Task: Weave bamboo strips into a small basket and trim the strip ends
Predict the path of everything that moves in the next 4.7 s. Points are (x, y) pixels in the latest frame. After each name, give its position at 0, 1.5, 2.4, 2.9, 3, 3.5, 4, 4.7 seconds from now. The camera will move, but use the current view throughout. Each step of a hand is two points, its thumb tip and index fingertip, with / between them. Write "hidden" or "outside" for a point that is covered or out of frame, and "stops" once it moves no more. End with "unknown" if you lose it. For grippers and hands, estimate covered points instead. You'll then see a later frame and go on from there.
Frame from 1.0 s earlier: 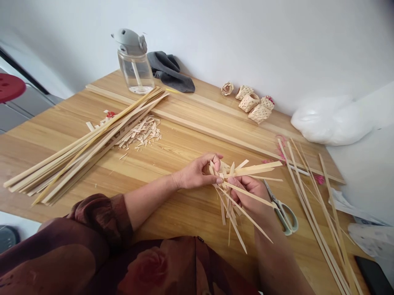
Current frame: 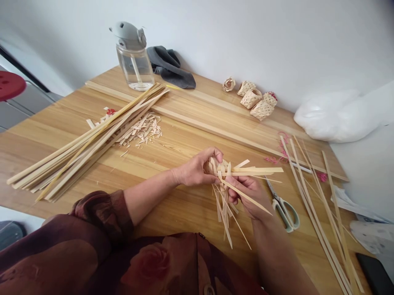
left hand: (221, 184)/(220, 162) (226, 178)/(227, 154) (226, 180)/(223, 159) (229, 177)/(221, 160) (228, 176)/(221, 159) (228, 173)/(218, 156) (230, 169)/(218, 154) (230, 170)/(222, 156)
right hand: (226, 176)/(228, 189) (224, 181)/(232, 196) (222, 183)/(228, 199) (222, 178)/(227, 193) (220, 177)/(225, 191) (226, 179)/(232, 191) (228, 175)/(235, 188) (228, 180)/(229, 185)

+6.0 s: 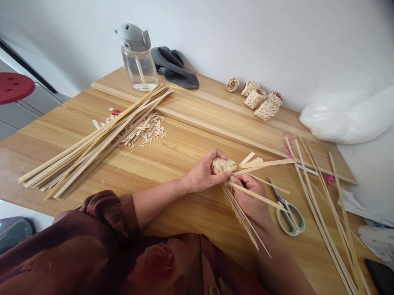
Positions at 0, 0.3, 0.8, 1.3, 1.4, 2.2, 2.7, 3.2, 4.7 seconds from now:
partly woven bamboo basket with loose strip ends: (225, 167) (224, 167) (224, 168) (220, 164) (220, 165) (221, 185) (220, 184) (221, 184) (224, 187)
left hand: (235, 174)/(225, 160) (234, 172)/(225, 159) (234, 175)/(226, 161) (227, 162)/(223, 147) (225, 160)/(225, 148) (237, 179)/(234, 172) (237, 182)/(232, 180) (236, 178)/(233, 173) (240, 189)/(230, 182)
right hand: (228, 176)/(228, 182) (228, 176)/(234, 188) (232, 174)/(230, 181) (249, 171)/(247, 177) (257, 170)/(257, 174) (233, 178)/(232, 175) (225, 176)/(228, 174) (227, 178)/(232, 178) (234, 171)/(236, 175)

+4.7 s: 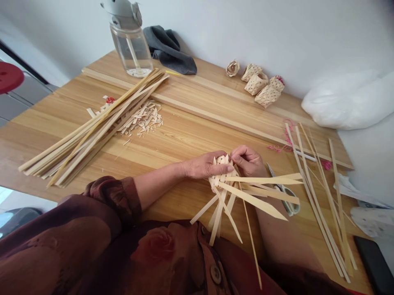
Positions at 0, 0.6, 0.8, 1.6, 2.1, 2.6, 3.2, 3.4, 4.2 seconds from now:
partly woven bamboo basket with loose strip ends: (222, 172) (213, 145) (212, 146) (216, 149) (215, 146) (213, 147) (212, 146) stops
left hand: (238, 172)/(228, 168) (219, 136)/(213, 133) (218, 137)/(215, 134) (222, 143)/(218, 138) (220, 139)/(217, 136) (221, 138)/(218, 136) (220, 135)/(215, 133) stops
right hand: (232, 156)/(234, 161) (312, 152)/(282, 166) (312, 149)/(289, 151) (259, 146)/(266, 136) (261, 159)/(252, 159) (260, 177)/(236, 177) (223, 177)/(219, 174) (218, 177)/(219, 172) (231, 163)/(227, 157)

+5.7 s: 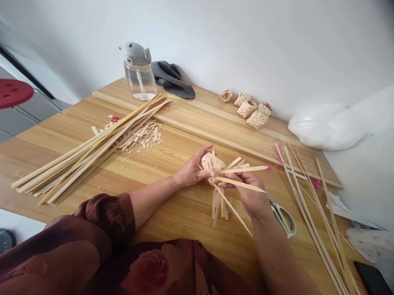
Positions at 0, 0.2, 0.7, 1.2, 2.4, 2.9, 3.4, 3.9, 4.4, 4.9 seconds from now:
partly woven bamboo basket with loose strip ends: (213, 166) (213, 167) (213, 168) (215, 169) (219, 169) (219, 171) stops
left hand: (218, 176)/(214, 148) (218, 183)/(216, 150) (219, 174)/(220, 151) (221, 180)/(221, 155) (222, 182)/(225, 155) (220, 182)/(226, 159) (221, 181)/(226, 157) (222, 183)/(227, 157) (220, 184)/(225, 161) (222, 185)/(223, 161)
right hand: (226, 173)/(224, 173) (227, 174)/(224, 175) (225, 179)/(220, 186) (225, 182)/(223, 191) (222, 183)/(222, 199) (221, 184)/(221, 204) (221, 183)/(221, 199) (220, 188)/(229, 204) (222, 185)/(228, 202) (222, 185)/(228, 201)

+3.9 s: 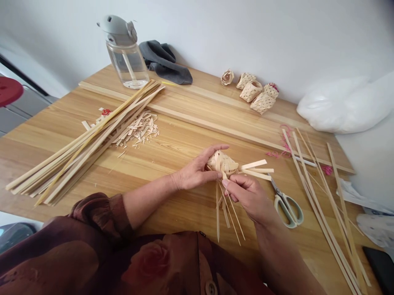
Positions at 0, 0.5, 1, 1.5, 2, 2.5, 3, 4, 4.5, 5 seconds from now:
left hand: (224, 176)/(229, 147) (222, 177)/(227, 152) (224, 177)/(224, 152) (229, 179)/(225, 154) (225, 173)/(222, 150) (227, 172)/(224, 149) (227, 175)/(225, 148) (224, 170)/(222, 144) (226, 176)/(229, 154) (225, 169)/(227, 152)
right hand: (222, 180)/(232, 197) (224, 178)/(232, 194) (224, 177)/(231, 194) (225, 171)/(233, 188) (229, 174)/(232, 186) (228, 174)/(229, 184) (229, 171)/(233, 185) (234, 160)/(226, 149) (226, 163)/(227, 161) (225, 159)/(232, 161)

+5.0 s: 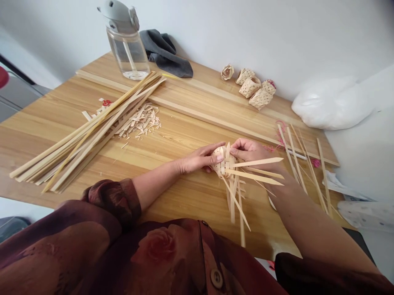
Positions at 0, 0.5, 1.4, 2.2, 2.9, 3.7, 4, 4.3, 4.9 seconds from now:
partly woven bamboo basket with loose strip ends: (224, 161) (222, 158) (221, 162) (220, 158) (217, 156) (225, 157) stops
left hand: (227, 159)/(227, 145) (229, 156)/(225, 148) (228, 159)/(223, 153) (224, 149)/(222, 149) (223, 146)/(221, 148) (224, 157)/(227, 145) (227, 156)/(223, 145) (227, 159)/(223, 145) (227, 164)/(226, 147)
right hand: (225, 150)/(232, 152) (226, 142)/(230, 145) (226, 145)/(229, 150) (243, 165)/(240, 162) (222, 186)/(214, 185) (235, 175)/(234, 175) (238, 175)/(234, 177) (235, 176)/(233, 181) (233, 177)/(234, 191)

